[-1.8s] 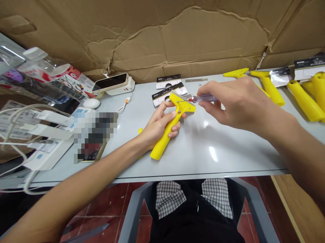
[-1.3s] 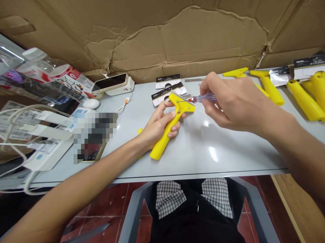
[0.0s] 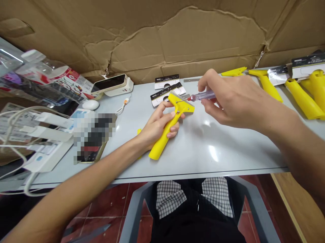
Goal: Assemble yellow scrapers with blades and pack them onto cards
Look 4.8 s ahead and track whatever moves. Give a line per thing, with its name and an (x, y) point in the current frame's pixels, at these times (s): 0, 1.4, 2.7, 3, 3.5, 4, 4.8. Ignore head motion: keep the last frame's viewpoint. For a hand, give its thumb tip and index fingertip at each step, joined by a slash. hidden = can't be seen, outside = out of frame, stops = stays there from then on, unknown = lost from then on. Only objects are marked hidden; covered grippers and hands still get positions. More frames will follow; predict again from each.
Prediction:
clear-handled screwdriver: (198, 97) (195, 99) (197, 97) (198, 99) (196, 99) (196, 105) (219, 91)
left hand: (179, 113)/(173, 106) (178, 112)/(170, 107) (179, 113)/(171, 108) (179, 112)/(170, 107) (180, 113)/(171, 108) (178, 114)/(176, 105) (179, 111)/(179, 109)
right hand: (203, 99)/(197, 89) (200, 100)/(193, 95) (200, 97)/(200, 94) (197, 99)/(205, 99) (199, 99)/(205, 99) (200, 107)/(193, 108) (224, 95)/(221, 93)

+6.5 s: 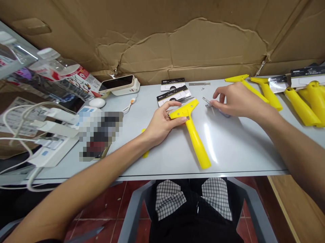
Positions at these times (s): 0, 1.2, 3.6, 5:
yellow scraper with fitted blade: (193, 134) (191, 129) (205, 106) (211, 89)
black and white packaging card: (174, 96) (174, 96) hidden (193, 115)
left hand: (189, 118)/(181, 106) (181, 116)/(179, 100) unknown
right hand: (210, 103)/(214, 103) (185, 131)/(193, 132) (201, 105)/(208, 102) (202, 93)/(209, 93)

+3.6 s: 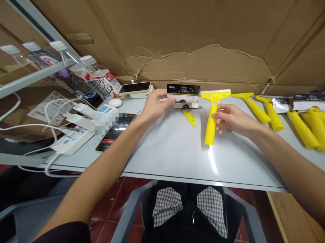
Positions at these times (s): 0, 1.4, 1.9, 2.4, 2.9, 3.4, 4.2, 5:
yellow scraper with fitted blade: (212, 117) (219, 104) (214, 108) (207, 116) (193, 133) (191, 122) (195, 134) (214, 130)
black and white packaging card: hidden (201, 124) (199, 125) (203, 132) (200, 123) (191, 111) (187, 110) (209, 105)
right hand: (209, 117)/(216, 114) (212, 107)/(218, 107) (206, 114)/(210, 113) (220, 100)/(227, 103) (209, 106)/(211, 112) (193, 138)/(196, 121) (195, 141)/(194, 123) (215, 109)/(223, 108)

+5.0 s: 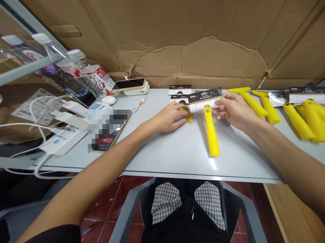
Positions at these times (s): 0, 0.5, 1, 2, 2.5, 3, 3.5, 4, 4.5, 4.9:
yellow scraper with fitted blade: (210, 124) (203, 138) (202, 137) (200, 137) (200, 135) (200, 135) (200, 135) (200, 135) (200, 135) (201, 144)
black and white packaging card: (205, 100) (195, 115) stops
small yellow clamp plate: (187, 115) (171, 106) hidden hidden hidden (170, 113) stops
left hand: (186, 119)/(191, 116) (180, 108)/(184, 104) (187, 119)/(190, 111) (192, 123)/(193, 116) (188, 114)/(190, 108) (183, 137)/(184, 128) (187, 140)/(187, 122) stops
right hand: (212, 104)/(219, 102) (201, 117)/(207, 110) (204, 118)/(205, 112) (204, 118)/(207, 110) (213, 108)/(209, 110) (212, 138)/(212, 124) (208, 139)/(213, 122) (208, 139)/(212, 121) (209, 130)/(210, 127) (193, 126)/(196, 123)

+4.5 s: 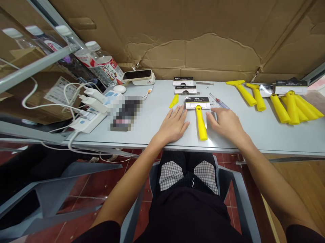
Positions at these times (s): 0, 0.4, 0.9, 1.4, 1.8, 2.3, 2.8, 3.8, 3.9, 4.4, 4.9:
yellow scraper with fitted blade: (200, 119) (201, 126) (200, 121) (218, 132) (240, 137) (302, 81) (280, 105) stops
black and white packaging card: (198, 103) (196, 104) (195, 114) (207, 122) (228, 126) (292, 72) (274, 88) stops
yellow scraper body: (244, 92) (244, 92) (244, 92) (244, 92) (244, 92) (244, 92) (244, 92) (233, 92) (231, 89) (192, 107) (196, 125)
left hand: (188, 122)/(189, 110) (188, 122)/(188, 110) (184, 120)/(186, 107) (184, 120)/(186, 111) (185, 121)/(187, 113) (185, 121)/(186, 114) (185, 121)/(186, 115) (185, 122)/(187, 115) (185, 121)/(187, 113) (185, 92)/(184, 86) (192, 106)/(192, 103)
right hand: (208, 113)/(209, 113) (195, 111)/(197, 110) (204, 123)/(199, 120) (218, 131)/(211, 128) (239, 137)/(231, 133) (294, 85)/(293, 77) (274, 92)/(276, 89) (233, 93)/(235, 87) (228, 93)/(230, 83) (187, 114)/(191, 107) (210, 92)/(212, 98)

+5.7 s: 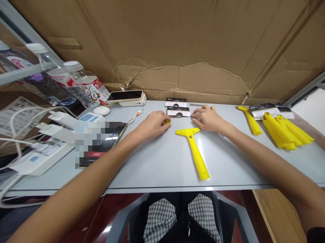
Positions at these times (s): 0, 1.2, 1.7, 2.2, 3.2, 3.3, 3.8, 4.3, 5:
small yellow clamp plate: (168, 123) (167, 124) (164, 129) stops
thin steel blade: (193, 116) (190, 125) stops
left hand: (170, 124)/(170, 124) (167, 127)/(169, 123) (169, 123)/(167, 119) (167, 106)/(169, 112) (160, 108)/(170, 111) (160, 108)/(170, 111) (158, 107)/(166, 111) (176, 124)/(177, 124) (181, 135)/(182, 132)
right hand: (194, 120)/(191, 119) (198, 114)/(194, 114) (214, 128)/(213, 123) (214, 118)/(212, 119) (225, 106)/(215, 110) (224, 107)/(215, 110) (222, 110)/(215, 110) (214, 118)/(213, 119) (206, 130)/(204, 132)

